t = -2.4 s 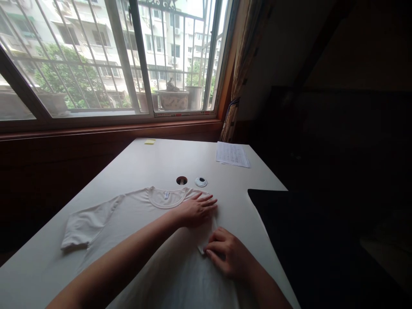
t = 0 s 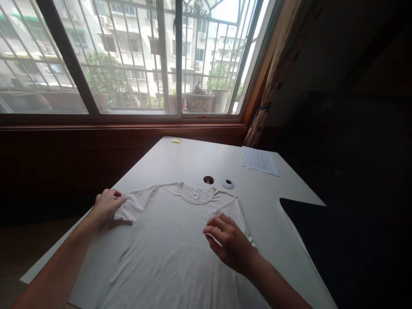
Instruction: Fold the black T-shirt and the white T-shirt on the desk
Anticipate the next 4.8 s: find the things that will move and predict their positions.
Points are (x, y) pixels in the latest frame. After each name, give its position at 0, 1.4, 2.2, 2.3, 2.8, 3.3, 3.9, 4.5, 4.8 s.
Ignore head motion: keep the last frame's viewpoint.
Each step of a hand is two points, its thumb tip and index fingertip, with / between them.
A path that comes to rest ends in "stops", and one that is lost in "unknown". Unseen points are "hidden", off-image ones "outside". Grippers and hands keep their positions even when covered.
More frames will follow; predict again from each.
right hand: (211, 236)/(204, 236) (170, 199)/(171, 191) (152, 226)/(155, 228) (153, 226)/(156, 228) (154, 228)/(156, 227) (155, 217)/(156, 219) (153, 188)/(151, 180) (152, 193)/(151, 183) (164, 207)/(161, 203)

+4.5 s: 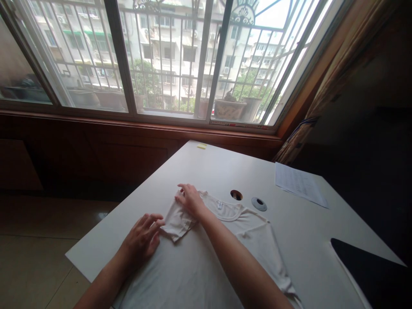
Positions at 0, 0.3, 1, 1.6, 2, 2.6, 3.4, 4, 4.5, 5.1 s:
white T-shirt: (202, 266) (202, 267) (206, 269) (205, 271) (204, 269) (211, 266) (226, 262) (232, 256) stops
left hand: (156, 233)/(166, 228) (164, 240)/(171, 237) (171, 238)/(175, 241) (184, 223)/(187, 215) (194, 209)/(193, 195) (207, 216)/(207, 202) unknown
right hand: (178, 197)/(178, 187) (190, 216)/(189, 212) (197, 220)/(197, 222) (202, 227)/(196, 226) (210, 245)/(203, 228) (257, 240)/(259, 224) (267, 227)/(268, 213) (268, 219)/(268, 207) (294, 216)/(286, 207) (294, 223)/(286, 215)

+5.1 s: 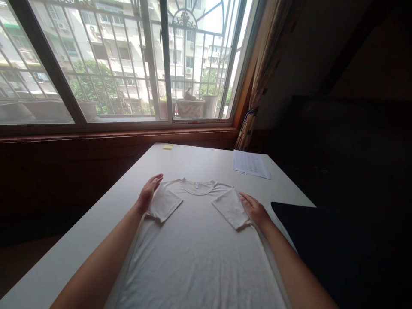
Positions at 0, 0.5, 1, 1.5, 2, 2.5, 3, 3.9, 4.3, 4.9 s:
white T-shirt: (198, 245) (198, 245) (198, 245) (197, 245) (198, 242) (198, 243) (195, 245) (178, 251) (180, 250) (180, 246)
left hand: (157, 180)/(162, 174) (152, 224)/(160, 209) (150, 225)/(158, 210) (150, 224)/(158, 210) (150, 223)/(159, 210) (150, 223)/(159, 210) (163, 208)/(167, 200) (160, 213)/(163, 205) (213, 196)/(214, 188) (223, 191)/(223, 185)
right hand: (243, 198)/(239, 193) (243, 203)/(238, 197) (242, 207)/(237, 202) (233, 190)/(229, 188) (235, 188)/(234, 188) (235, 187)/(231, 183) (244, 218)/(239, 216) (236, 241)/(231, 230) (235, 235)/(232, 231) (237, 235)/(236, 238)

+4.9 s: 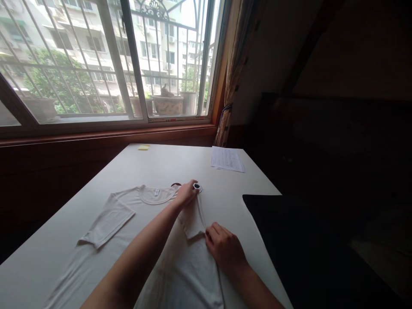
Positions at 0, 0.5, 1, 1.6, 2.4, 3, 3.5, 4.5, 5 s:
white T-shirt: (151, 255) (151, 254) (151, 255) (152, 253) (153, 253) (158, 252) (158, 251) (156, 248) (129, 247)
left hand: (198, 190)/(198, 183) (198, 192)/(200, 184) (199, 191)/(202, 183) (198, 213)/(205, 200) (196, 227)/(208, 215) (196, 214)/(206, 202) (196, 208)/(203, 196) (128, 186)/(125, 188) (85, 192)/(84, 192)
right hand: (209, 233)/(208, 237) (204, 235)/(199, 233) (198, 243)/(193, 235) (200, 250)/(191, 240) (213, 243)/(199, 242) (214, 246)/(203, 247) (211, 255)/(205, 260) (209, 258)/(201, 259) (204, 283)/(199, 257)

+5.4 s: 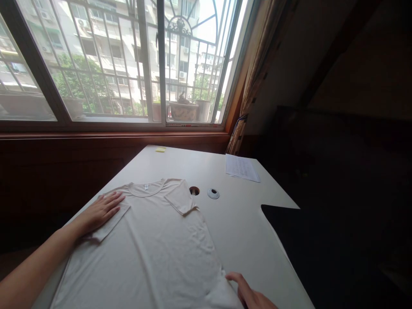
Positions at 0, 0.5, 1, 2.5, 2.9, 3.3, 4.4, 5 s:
white T-shirt: (145, 249) (162, 253) (164, 256) (155, 238) (171, 243) (184, 245) (183, 255) (181, 246)
left hand: (119, 208)/(125, 197) (110, 218)/(114, 204) (144, 205)/(151, 195) (145, 184)/(147, 176) (131, 199)/(136, 188) (133, 244)/(142, 225) (122, 268)/(135, 244) (136, 195)/(140, 189)

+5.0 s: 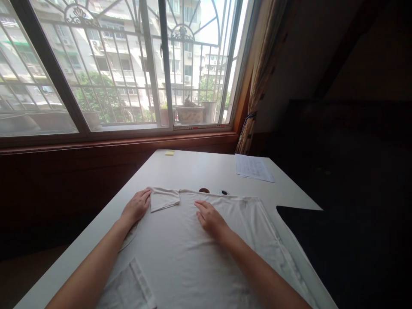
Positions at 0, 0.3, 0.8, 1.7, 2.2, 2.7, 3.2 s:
left hand: (149, 198)/(152, 192) (148, 200)/(151, 192) (160, 197)/(162, 190) (159, 198)/(164, 189) (169, 200)/(171, 191) stops
right hand: (198, 212)/(194, 203) (175, 203)/(175, 192) (173, 209)/(174, 197) (173, 210)/(171, 200) (174, 209)/(175, 195) (224, 200)/(223, 192) (249, 201)/(248, 192)

